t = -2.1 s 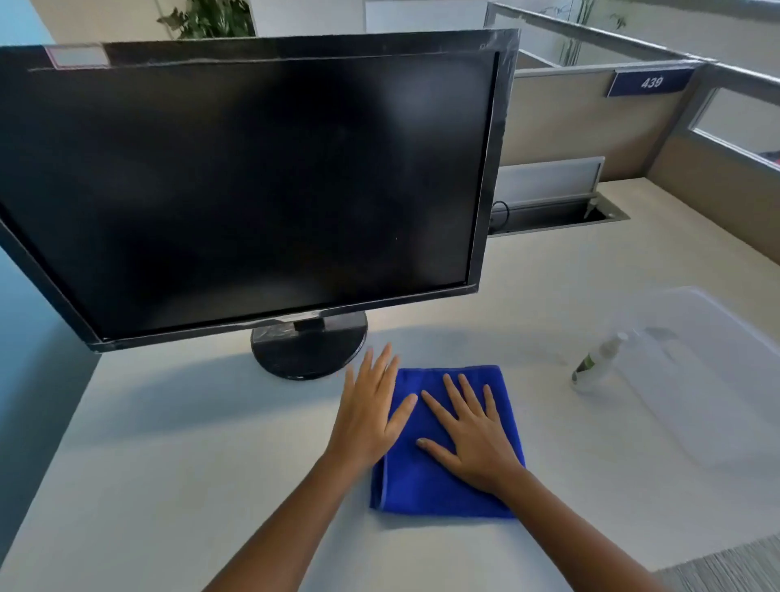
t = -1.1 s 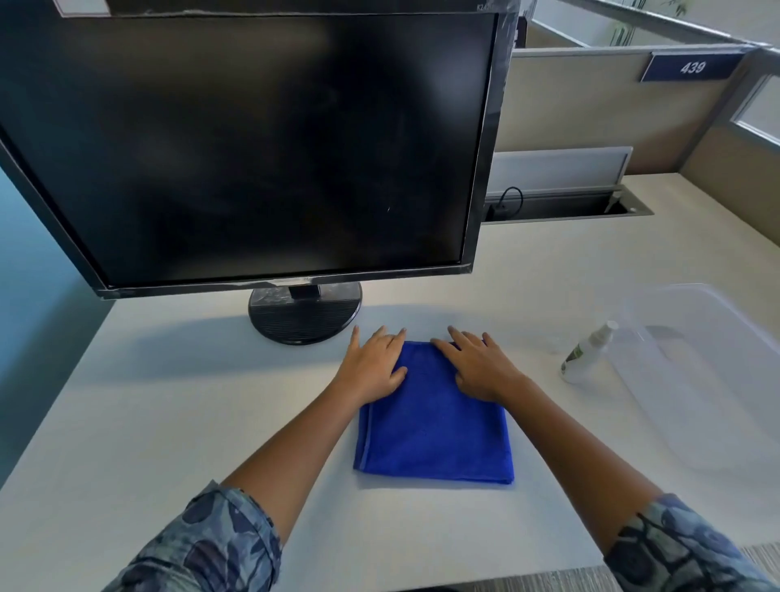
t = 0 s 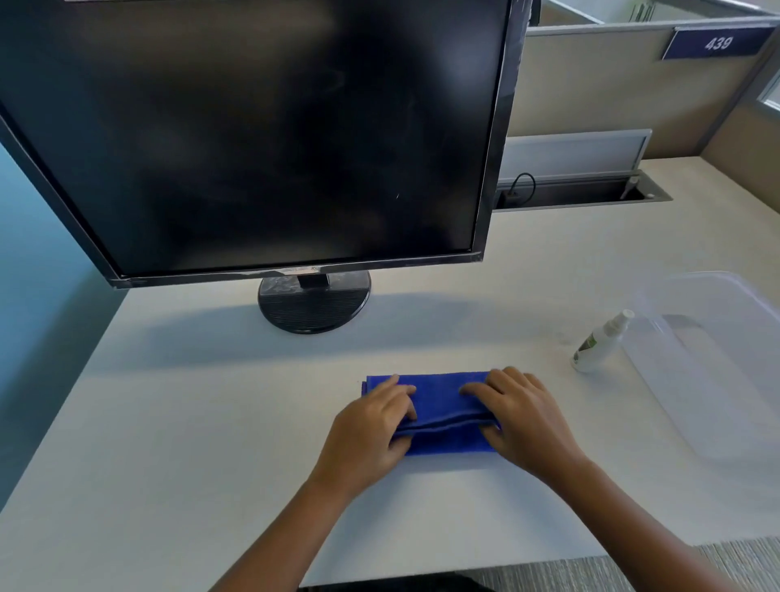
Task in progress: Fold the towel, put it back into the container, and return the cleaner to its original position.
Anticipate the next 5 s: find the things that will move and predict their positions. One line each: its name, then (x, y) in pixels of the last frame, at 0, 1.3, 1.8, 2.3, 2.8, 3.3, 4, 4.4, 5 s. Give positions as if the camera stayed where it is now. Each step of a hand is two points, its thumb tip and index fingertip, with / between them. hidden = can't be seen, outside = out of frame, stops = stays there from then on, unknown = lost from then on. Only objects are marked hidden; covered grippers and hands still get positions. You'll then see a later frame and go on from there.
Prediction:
blue towel: (439, 413) (445, 419) (483, 423) (759, 376) outside outside outside (776, 400) (778, 398)
left hand: (402, 436)/(406, 424) (429, 419)/(417, 386) (459, 420)/(449, 375) (483, 425)/(478, 377) (484, 429)/(477, 389) (488, 428)/(477, 388) (482, 426)/(475, 391) (486, 425)/(475, 394) (484, 424)/(468, 399)
right hand: (494, 432)/(473, 398) (465, 417)/(490, 362) (517, 421)/(522, 394) outside outside outside (694, 375)/(691, 368) (694, 385)/(686, 374) (559, 272)/(554, 264)

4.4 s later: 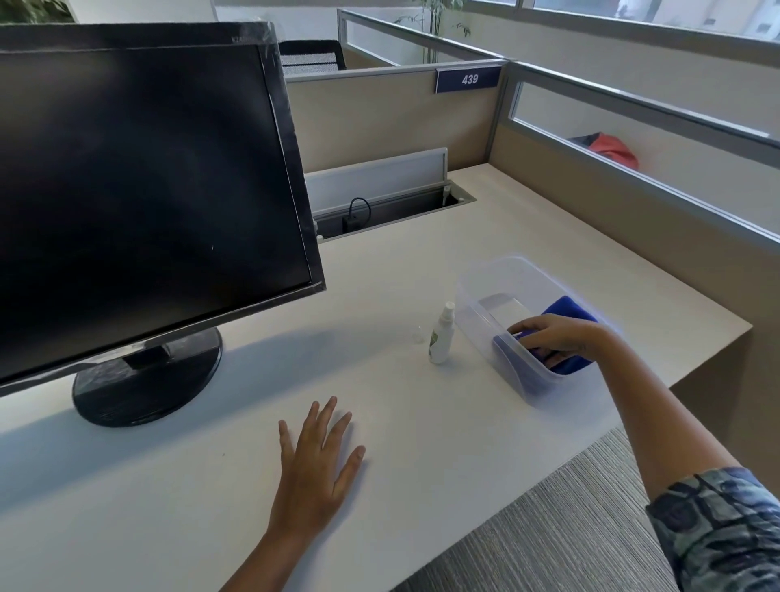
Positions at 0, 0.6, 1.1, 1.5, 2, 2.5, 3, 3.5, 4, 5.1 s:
small white spray bottle: (441, 334) (441, 334) (441, 334) (441, 334) (441, 334) (441, 334) (441, 334) (437, 337) (438, 339) (457, 288)
clear bottle cap: (419, 334) (419, 334) (427, 321) (434, 307) (445, 286) (447, 306) (447, 306) hidden hidden (476, 257)
right hand: (512, 346)/(507, 338) (382, 285)/(379, 279) (407, 334)/(404, 327) (392, 314)/(387, 307) (435, 279)/(438, 265) (444, 303)/(449, 291) (440, 297)/(439, 291) (441, 301)/(424, 328) (441, 307)/(431, 330) (438, 295)/(451, 277)

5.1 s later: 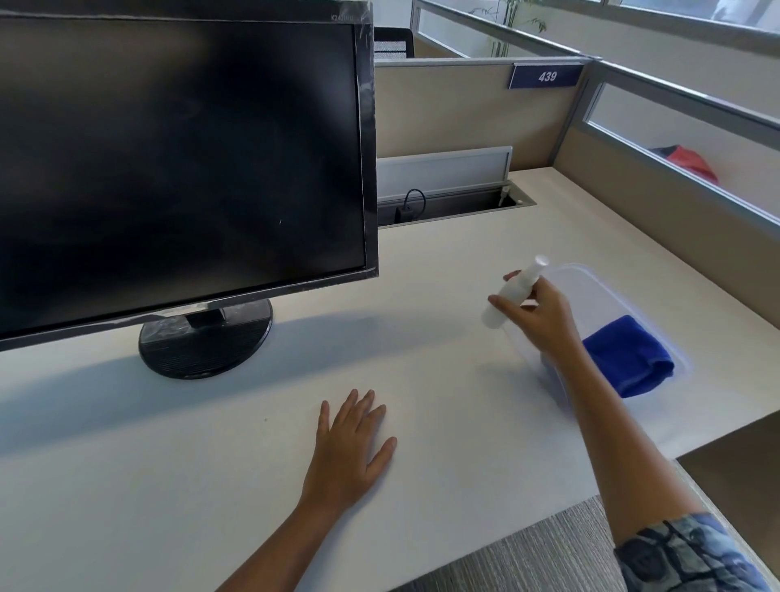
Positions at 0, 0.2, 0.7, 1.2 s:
small white spray bottle: (516, 292) (553, 269) (554, 302) (553, 305)
clear bottle cap: (540, 262) (586, 244) (571, 284) (570, 288)
right hand: (494, 296)/(509, 280) (529, 274)/(547, 257) (536, 311)/(551, 298) (542, 319)/(554, 306)

